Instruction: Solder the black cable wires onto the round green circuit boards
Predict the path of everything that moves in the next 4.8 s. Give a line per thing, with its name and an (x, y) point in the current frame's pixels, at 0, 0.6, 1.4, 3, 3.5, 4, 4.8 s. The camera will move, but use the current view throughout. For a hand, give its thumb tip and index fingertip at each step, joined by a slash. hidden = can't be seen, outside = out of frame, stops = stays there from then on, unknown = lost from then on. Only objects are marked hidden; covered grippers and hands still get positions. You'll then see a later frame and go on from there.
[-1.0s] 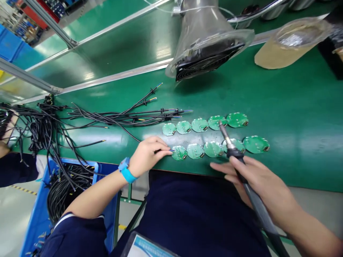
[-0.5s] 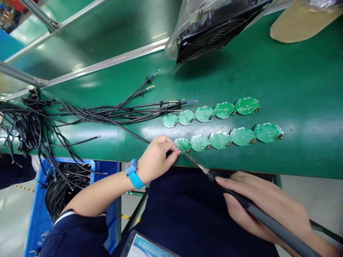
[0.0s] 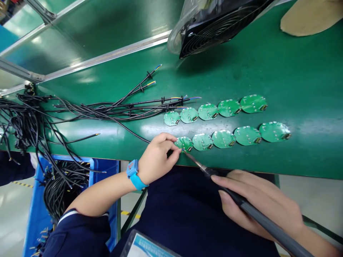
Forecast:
soldering iron: (244, 204) (254, 207) (240, 204) hidden (306, 195) (302, 216) (281, 212)
black cable: (129, 129) (131, 131) (132, 132) (131, 131) (132, 135) stops
black cable: hidden hidden hidden hidden (127, 110) (137, 127) (138, 129)
left hand: (179, 149)/(180, 153) (179, 149)/(179, 152) (180, 151)/(178, 152) (178, 148)/(177, 152) (179, 99)/(177, 99) (204, 147)/(196, 153) (203, 149)/(195, 148)
right hand: (224, 186)/(213, 181) (235, 192)/(221, 184) (220, 185)/(209, 177) unknown

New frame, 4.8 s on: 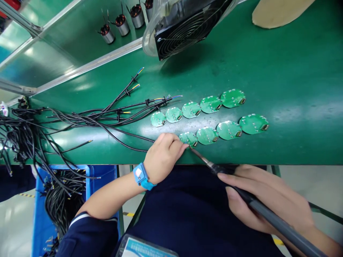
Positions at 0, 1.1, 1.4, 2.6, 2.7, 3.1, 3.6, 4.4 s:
soldering iron: (253, 203) (258, 199) (250, 193) (284, 192) (287, 192) (307, 200) (295, 201) (283, 196)
black cable: hidden hidden hidden (120, 119) (121, 117) (126, 119) (139, 135) (139, 136)
left hand: (188, 147)/(181, 147) (187, 144)/(182, 147) (185, 146)/(185, 146) (170, 112)/(167, 108) (169, 102)/(169, 98) (186, 113)/(187, 110) (205, 140)/(200, 145) (206, 138)/(198, 145)
right hand: (231, 183)/(221, 179) (232, 182)/(221, 172) (226, 176)/(218, 169) unknown

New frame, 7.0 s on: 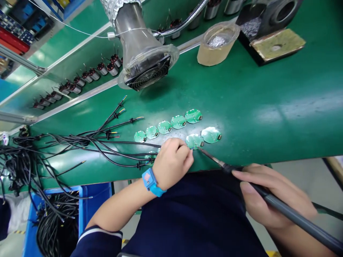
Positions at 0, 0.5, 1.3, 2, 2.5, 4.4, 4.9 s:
soldering iron: (263, 193) (260, 192) (264, 196) (255, 190) (253, 181) hidden (308, 191)
black cable: hidden hidden hidden hidden hidden (143, 140) (151, 137)
left hand: (190, 151)/(188, 154) (195, 149)/(192, 153) (194, 148)/(191, 152) (192, 145)/(192, 151) (190, 145)/(189, 151) (215, 147)/(207, 151) (213, 138)/(209, 145)
right hand: (242, 179)/(235, 176) (238, 180)/(232, 171) (240, 181)/(232, 171) (235, 176)/(227, 169) (232, 169)/(225, 164) unknown

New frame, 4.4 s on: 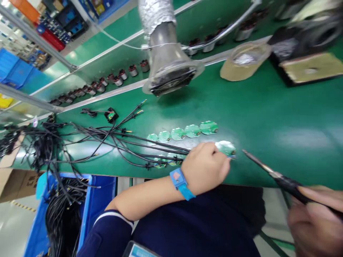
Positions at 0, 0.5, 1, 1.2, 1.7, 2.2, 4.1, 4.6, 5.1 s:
soldering iron: hidden (330, 223) (316, 218) (329, 218) (308, 209) (330, 207) hidden (231, 129) (235, 126)
black cable: (155, 142) (171, 140) (171, 140) (171, 140) (170, 140) (169, 141) (151, 160) stops
left hand: (228, 160)/(219, 163) (227, 152)/(222, 158) (226, 152)/(220, 159) (226, 152)/(219, 159) (225, 152)/(219, 158) (220, 151)/(219, 156) (155, 163)/(146, 152) (110, 141)/(113, 143) (112, 115)/(104, 120)

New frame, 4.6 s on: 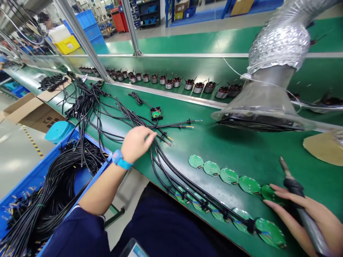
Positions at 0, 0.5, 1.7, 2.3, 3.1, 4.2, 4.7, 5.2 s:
soldering iron: (301, 207) (309, 208) (326, 228) (265, 219) (211, 186) (210, 187) (216, 180) (224, 177)
black square housing with circuit board and cable: (156, 114) (158, 113) (198, 164) (192, 160) (197, 162) (195, 158) stops
left hand: (156, 135)/(154, 137) (163, 111)/(150, 110) (195, 154)/(200, 154) (195, 157)/(189, 155) (195, 158)/(189, 161) (193, 160)/(189, 164) stops
right hand: (263, 199)/(272, 192) (270, 197)/(279, 189) (297, 210)/(301, 194) (245, 204)/(244, 193) (200, 177)/(200, 168) (199, 177)/(199, 168) (202, 172)/(203, 164) (207, 167)/(207, 165)

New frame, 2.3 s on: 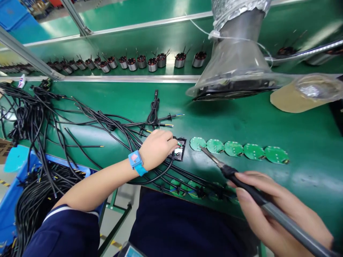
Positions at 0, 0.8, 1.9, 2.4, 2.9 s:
soldering iron: (260, 200) (202, 182) (201, 183) (206, 175) (213, 169)
left hand: (179, 147)/(173, 145) (180, 147)/(175, 152) (178, 151)/(175, 156) stops
right hand: (237, 188)/(235, 177) (189, 172)/(186, 163) (187, 173)/(185, 163) (189, 167)/(188, 158) (193, 161)/(193, 157)

